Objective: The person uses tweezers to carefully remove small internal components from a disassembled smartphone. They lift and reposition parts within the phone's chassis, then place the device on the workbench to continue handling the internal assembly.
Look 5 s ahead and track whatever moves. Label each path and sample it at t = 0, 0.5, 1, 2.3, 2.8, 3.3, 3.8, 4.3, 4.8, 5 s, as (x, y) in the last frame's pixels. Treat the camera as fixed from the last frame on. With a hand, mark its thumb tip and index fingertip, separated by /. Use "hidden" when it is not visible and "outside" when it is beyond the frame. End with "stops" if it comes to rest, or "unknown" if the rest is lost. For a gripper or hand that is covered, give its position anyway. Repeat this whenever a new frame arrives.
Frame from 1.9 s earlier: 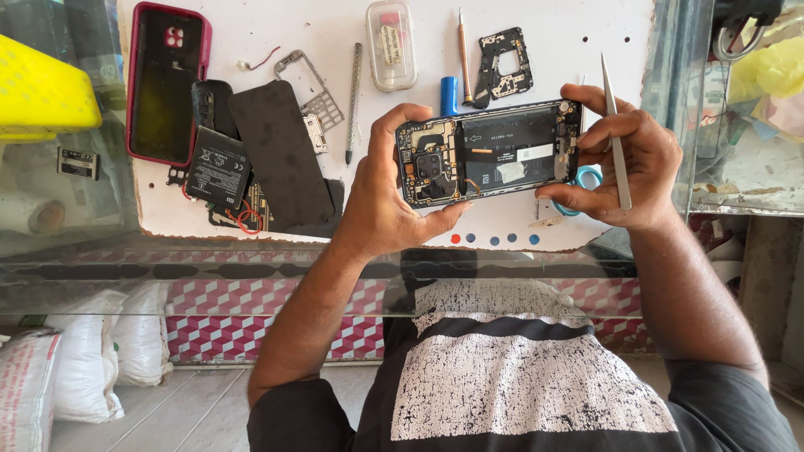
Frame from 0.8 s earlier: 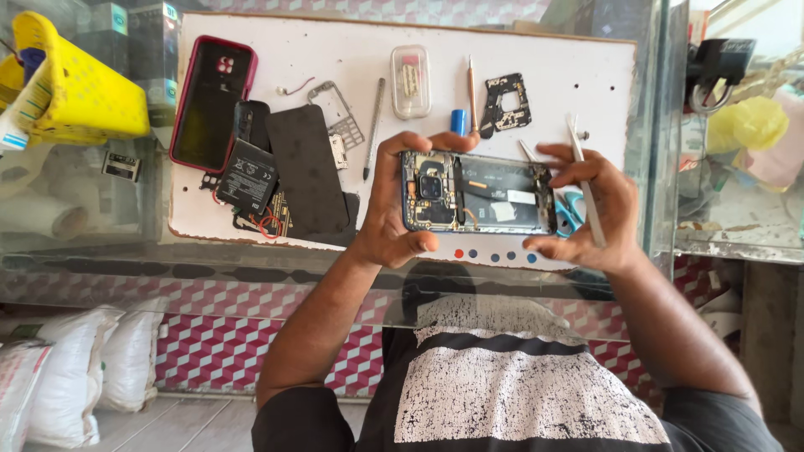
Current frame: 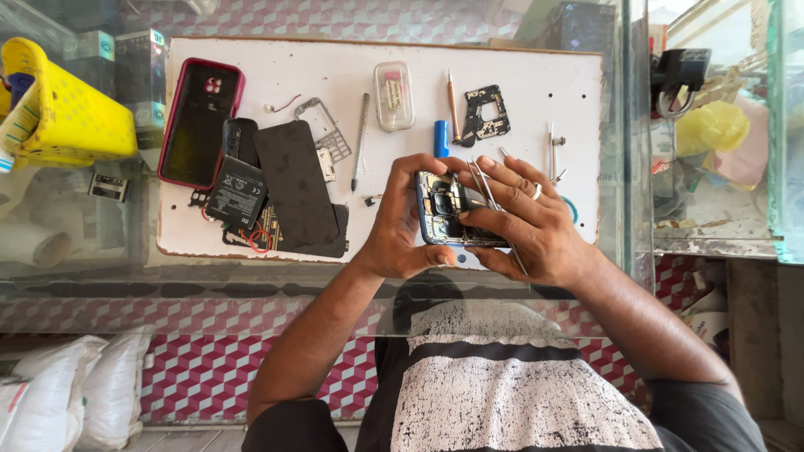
disassembled smartphone chassis: (475, 212) (475, 205) (473, 195) stops
metal tweezers: (498, 216) (516, 234) (509, 221) (517, 213) (518, 208) (518, 211) (519, 209) (520, 210) stops
left hand: (451, 264)/(443, 172) (443, 228)/(439, 187) (455, 208)/(442, 181) (455, 190)/(441, 174) stops
right hand: (467, 253)/(468, 217) (474, 230)/(480, 225) (486, 205)/(481, 207) (492, 199)/(484, 208) (492, 198)/(486, 199) (490, 196)/(486, 205) (485, 202)/(487, 202) (478, 209)/(488, 202) (476, 212)/(495, 203) (476, 212)/(496, 204)

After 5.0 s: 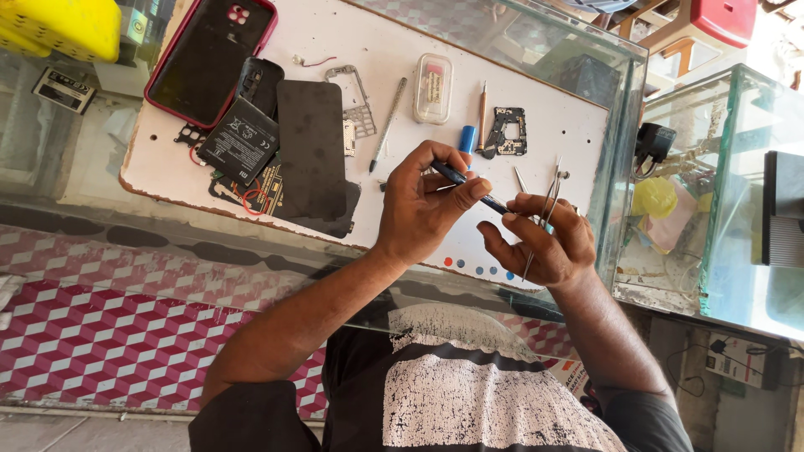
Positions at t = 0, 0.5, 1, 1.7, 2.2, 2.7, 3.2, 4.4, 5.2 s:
disassembled smartphone chassis: (487, 200) (481, 193) (481, 193) (384, 168) (307, 293) (336, 263) (394, 245) (448, 252) (450, 292)
metal tweezers: (541, 225) (529, 211) (535, 210) (576, 212) (543, 189) (521, 180) (530, 187) stops
left hand: (482, 188)/(464, 172) (480, 180)/(460, 170) (477, 175)/(459, 167) (304, 152)/(333, 110) (201, 243)/(283, 219) (258, 206)/(330, 191) (359, 159)/(422, 181) (428, 164)/(484, 195) (453, 202)/(504, 253)
right hand: (483, 220)/(512, 216) (485, 208)/(504, 200) (480, 213)/(512, 201) (568, 198)/(560, 193) (530, 207)/(547, 215) (512, 203)/(532, 210) (481, 268)/(487, 252) (534, 229)/(534, 219) (531, 247)/(529, 241)

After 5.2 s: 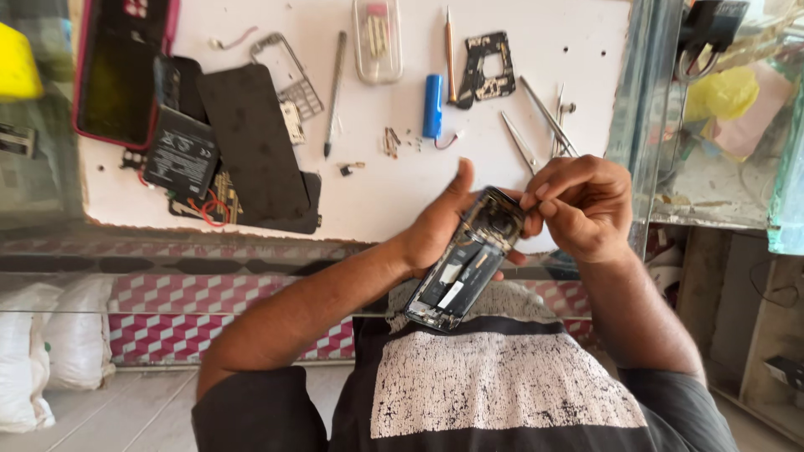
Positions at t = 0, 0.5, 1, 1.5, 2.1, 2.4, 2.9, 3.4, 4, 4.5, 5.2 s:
disassembled smartphone chassis: (465, 260) (484, 271) (480, 267) (476, 268) (474, 272) stops
left hand: (452, 161)/(530, 205) (460, 198)/(536, 232) (453, 201)/(531, 231) (457, 202)/(529, 235) (461, 213)/(527, 229) (487, 246)/(523, 235) (490, 252)/(520, 230) (491, 249)/(519, 227) (489, 247)/(514, 253) (486, 260)/(511, 252) (485, 258)/(510, 258)
right hand: (550, 203)/(549, 196) (520, 232)/(520, 230) (534, 240)/(538, 236) (507, 253)/(509, 245) (504, 250)/(504, 245) (506, 248)/(502, 244) (503, 249)/(499, 238) (504, 249)/(505, 233) (498, 243)/(501, 233) (501, 244)/(499, 233) (494, 246)/(497, 235)

